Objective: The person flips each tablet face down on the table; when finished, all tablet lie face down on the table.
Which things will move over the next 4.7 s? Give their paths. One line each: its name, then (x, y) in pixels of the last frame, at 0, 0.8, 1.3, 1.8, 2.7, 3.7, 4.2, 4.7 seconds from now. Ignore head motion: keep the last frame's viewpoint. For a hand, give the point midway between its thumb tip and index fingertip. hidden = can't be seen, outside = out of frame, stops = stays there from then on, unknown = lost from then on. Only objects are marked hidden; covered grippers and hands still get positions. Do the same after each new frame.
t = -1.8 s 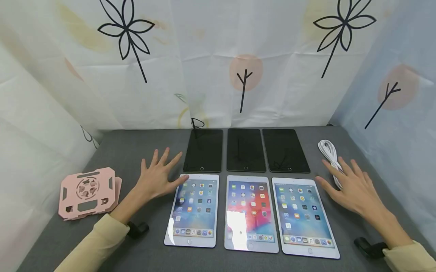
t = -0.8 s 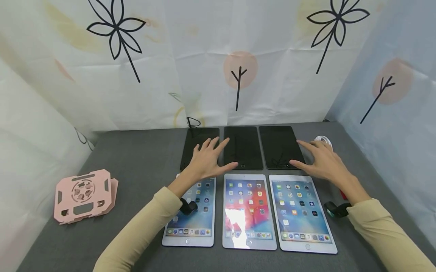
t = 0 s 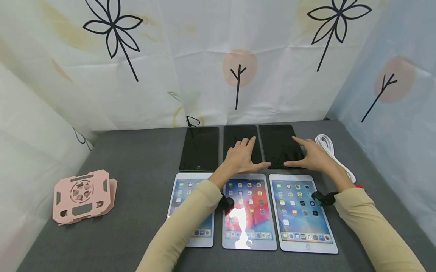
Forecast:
left hand: (261, 151) (273, 156) (271, 158) (271, 157) (271, 158) (274, 156) stops
right hand: (290, 151) (296, 156) (296, 157) (295, 156) (298, 156) (294, 151) (296, 147) (296, 144)

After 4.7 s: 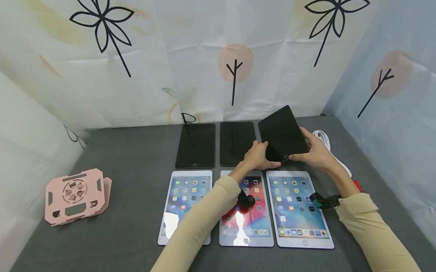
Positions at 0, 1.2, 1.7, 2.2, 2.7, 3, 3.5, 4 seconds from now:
left hand: (273, 152) (280, 154) (283, 153) (283, 134) (291, 133) (290, 134) (290, 134) (285, 133)
right hand: (293, 141) (294, 140) (294, 140) (292, 140) (287, 141) (284, 144) (282, 154) (277, 160)

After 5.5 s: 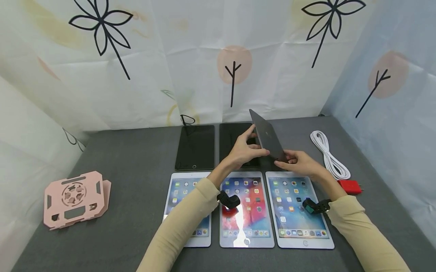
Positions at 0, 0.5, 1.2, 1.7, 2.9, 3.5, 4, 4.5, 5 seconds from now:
black tablet with gray back: (268, 135) (276, 139) (280, 142) stops
left hand: (260, 137) (267, 144) (268, 151) (271, 155) (269, 157) (268, 153) (262, 152) (233, 151) (219, 154)
right hand: (277, 158) (289, 157) (296, 158) (297, 157) (296, 157) (294, 156) (280, 152) (267, 151) (253, 151)

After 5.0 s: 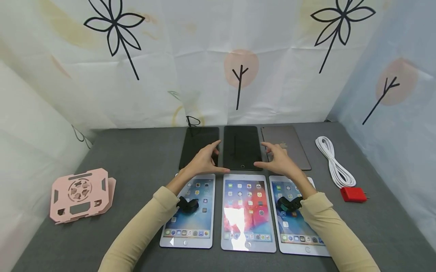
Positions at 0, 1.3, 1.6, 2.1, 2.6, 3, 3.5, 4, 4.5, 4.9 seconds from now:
black tablet with gray back: (243, 147) (243, 147) (243, 147) (243, 146) (244, 144) (249, 143) (255, 143) (259, 141) (262, 140) (262, 138)
left hand: (223, 156) (228, 159) (229, 161) (230, 160) (230, 159) (235, 159) (241, 158) (246, 159) (250, 159) (253, 159)
right hand: (258, 154) (256, 159) (256, 160) (257, 158) (255, 153) (260, 154) (265, 152) (271, 150) (273, 147) (272, 146)

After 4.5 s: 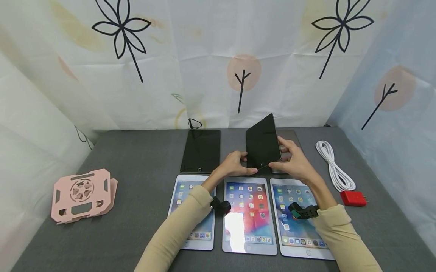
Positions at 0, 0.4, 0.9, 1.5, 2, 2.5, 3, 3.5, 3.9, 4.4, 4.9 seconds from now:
left hand: (251, 162) (254, 162) (257, 162) (259, 162) (261, 161) (261, 162) (261, 162) (261, 160) (259, 146) (266, 139) (264, 140)
right hand: (274, 151) (273, 149) (273, 147) (273, 145) (274, 145) (272, 145) (272, 145) (271, 145) (269, 145) (267, 145) (261, 147)

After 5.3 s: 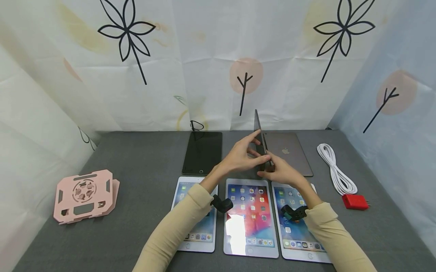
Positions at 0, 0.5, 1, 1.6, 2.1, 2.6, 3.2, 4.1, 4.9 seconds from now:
black tablet with gray back: (260, 141) (257, 141) (253, 141) (249, 143) (246, 146) (245, 148) (248, 149) (246, 152) (245, 153)
left hand: (264, 143) (260, 144) (252, 145) (243, 146) (233, 147) (228, 154) (231, 157) (232, 162) (232, 165)

